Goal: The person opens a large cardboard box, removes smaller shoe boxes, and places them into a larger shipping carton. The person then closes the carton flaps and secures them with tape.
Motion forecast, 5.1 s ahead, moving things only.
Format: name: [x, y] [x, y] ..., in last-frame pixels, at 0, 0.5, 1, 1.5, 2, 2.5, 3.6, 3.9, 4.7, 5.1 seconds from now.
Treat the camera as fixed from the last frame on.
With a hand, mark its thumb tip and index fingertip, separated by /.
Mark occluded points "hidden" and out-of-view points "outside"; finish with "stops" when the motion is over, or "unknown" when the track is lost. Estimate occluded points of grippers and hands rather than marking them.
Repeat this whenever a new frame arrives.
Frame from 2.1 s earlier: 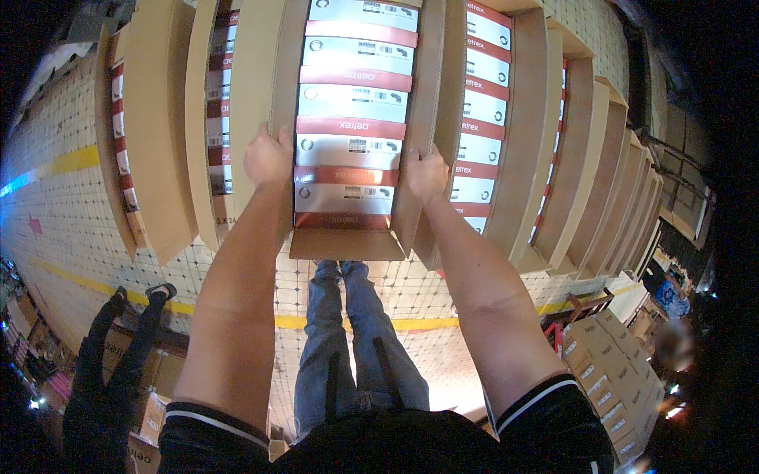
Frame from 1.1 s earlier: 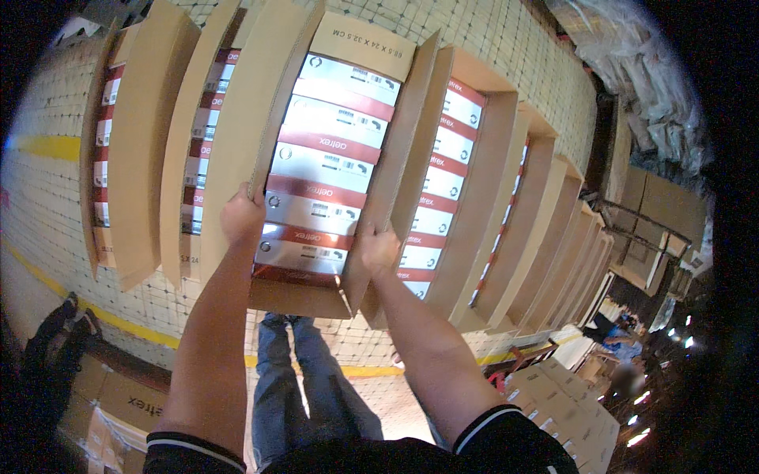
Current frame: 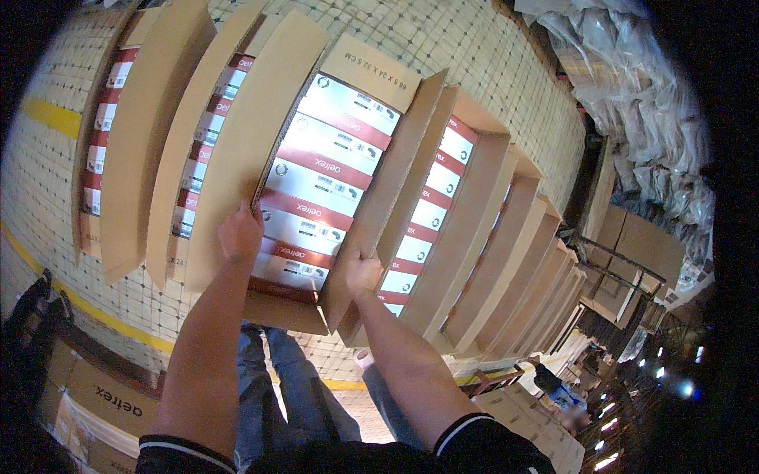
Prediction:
open cardboard carton of shoe boxes: [320, 184] [321, 181] [320, 173] [330, 162] [322, 172] [324, 191] stops
open cardboard carton of shoe boxes: [206, 148] [206, 148] [206, 148] [206, 148] [206, 148] [218, 147] [220, 147] [193, 132] [233, 82] [225, 86]
left hand: [258, 206]/[245, 211] [254, 205]/[244, 202] [252, 207]/[240, 211] [248, 211]/[235, 214] [247, 206]/[232, 207] [199, 247]/[198, 229] [145, 264]/[144, 254] [86, 206]/[91, 197] unknown
right hand: [356, 247]/[362, 247] [352, 250]/[365, 244] [402, 99]/[381, 100] [434, 33]/[441, 34] [213, 368]/[217, 361] [182, 299]/[204, 284] [222, 293]/[231, 289] [233, 264]/[244, 279] outside outside

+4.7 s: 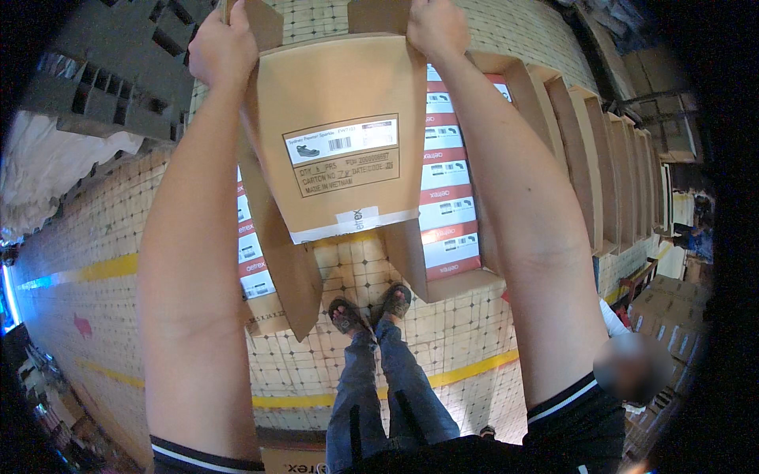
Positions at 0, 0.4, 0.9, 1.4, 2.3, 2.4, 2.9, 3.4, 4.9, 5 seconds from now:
open cardboard carton of shoe boxes: [340, 124] [340, 126] [341, 192] [330, 202] [328, 215] [329, 212] [338, 211] [339, 209] [336, 197] [340, 198]
left hand: [244, 2]/[227, 16] [245, 6]/[227, 18] [319, 298]/[306, 282] [309, 258]/[299, 251] [303, 259]/[292, 259] [301, 259]/[291, 259] [298, 261]/[288, 261] [298, 262]/[292, 265] [306, 269]/[298, 273] [306, 270]/[298, 274]
right hand: outside/[424, 1] outside/[428, 5] [413, 287]/[414, 284] [338, 271]/[345, 261] [360, 260]/[372, 234] [367, 254]/[381, 224] [400, 243]/[413, 229] [402, 245]/[413, 231] [385, 219]/[398, 198] [370, 175]/[376, 162]

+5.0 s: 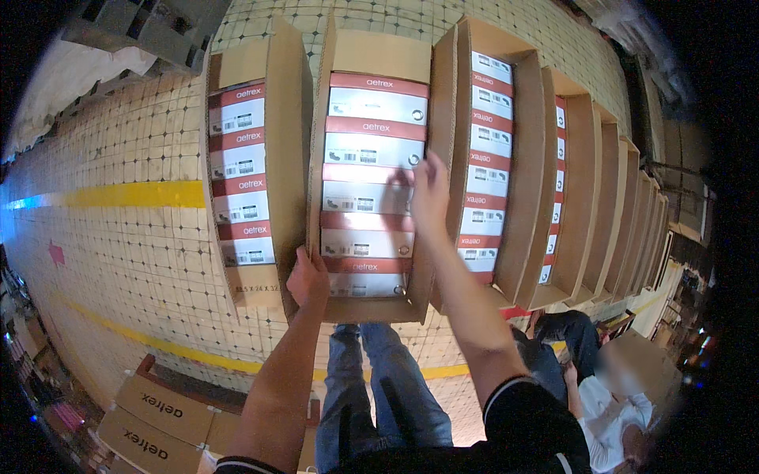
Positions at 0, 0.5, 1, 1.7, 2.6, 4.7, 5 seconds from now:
open cardboard carton of shoe boxes: [372, 178] [368, 176] [372, 158] [371, 176] stops
open cardboard carton of shoe boxes: [244, 175] [244, 175] [244, 175] [253, 175] [261, 178] [239, 162] [264, 173]
left hand: [315, 250]/[304, 251] [314, 258]/[302, 262] [307, 258]/[295, 265] [318, 252]/[309, 246] [232, 304]/[222, 292] [197, 279]/[192, 265] [226, 271]/[209, 254]
right hand: [421, 166]/[429, 152] [430, 55]/[412, 67] outside [307, 379]/[312, 371] [307, 305]/[316, 310] [284, 281]/[301, 283] [250, 297]/[257, 287]

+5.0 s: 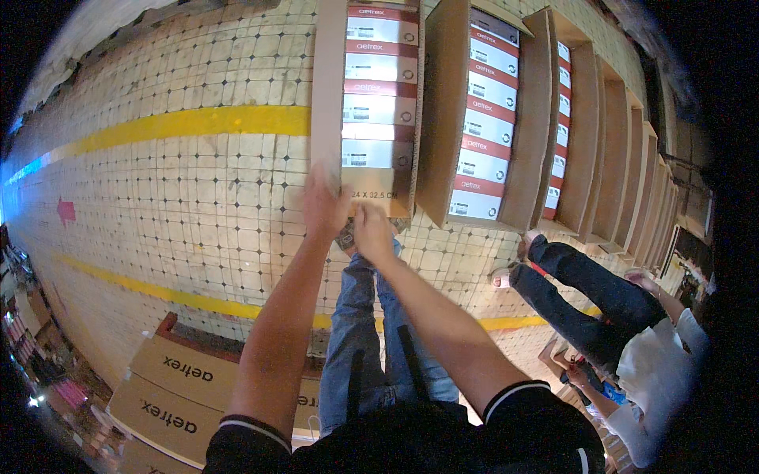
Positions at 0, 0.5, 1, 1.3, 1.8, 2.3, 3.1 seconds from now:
open cardboard carton of shoe boxes: [377, 95] [363, 106] stops
left hand: [339, 184]/[318, 165] [312, 180]/[305, 164] [316, 180]/[304, 168] [312, 181]/[302, 169] [314, 183]/[303, 175] stops
right hand: [357, 216]/[362, 207] [372, 234]/[383, 223] [406, 152]/[421, 150] [426, 150]/[433, 152] [422, 157]/[429, 154] [422, 157]/[428, 157] [422, 161]/[429, 160]

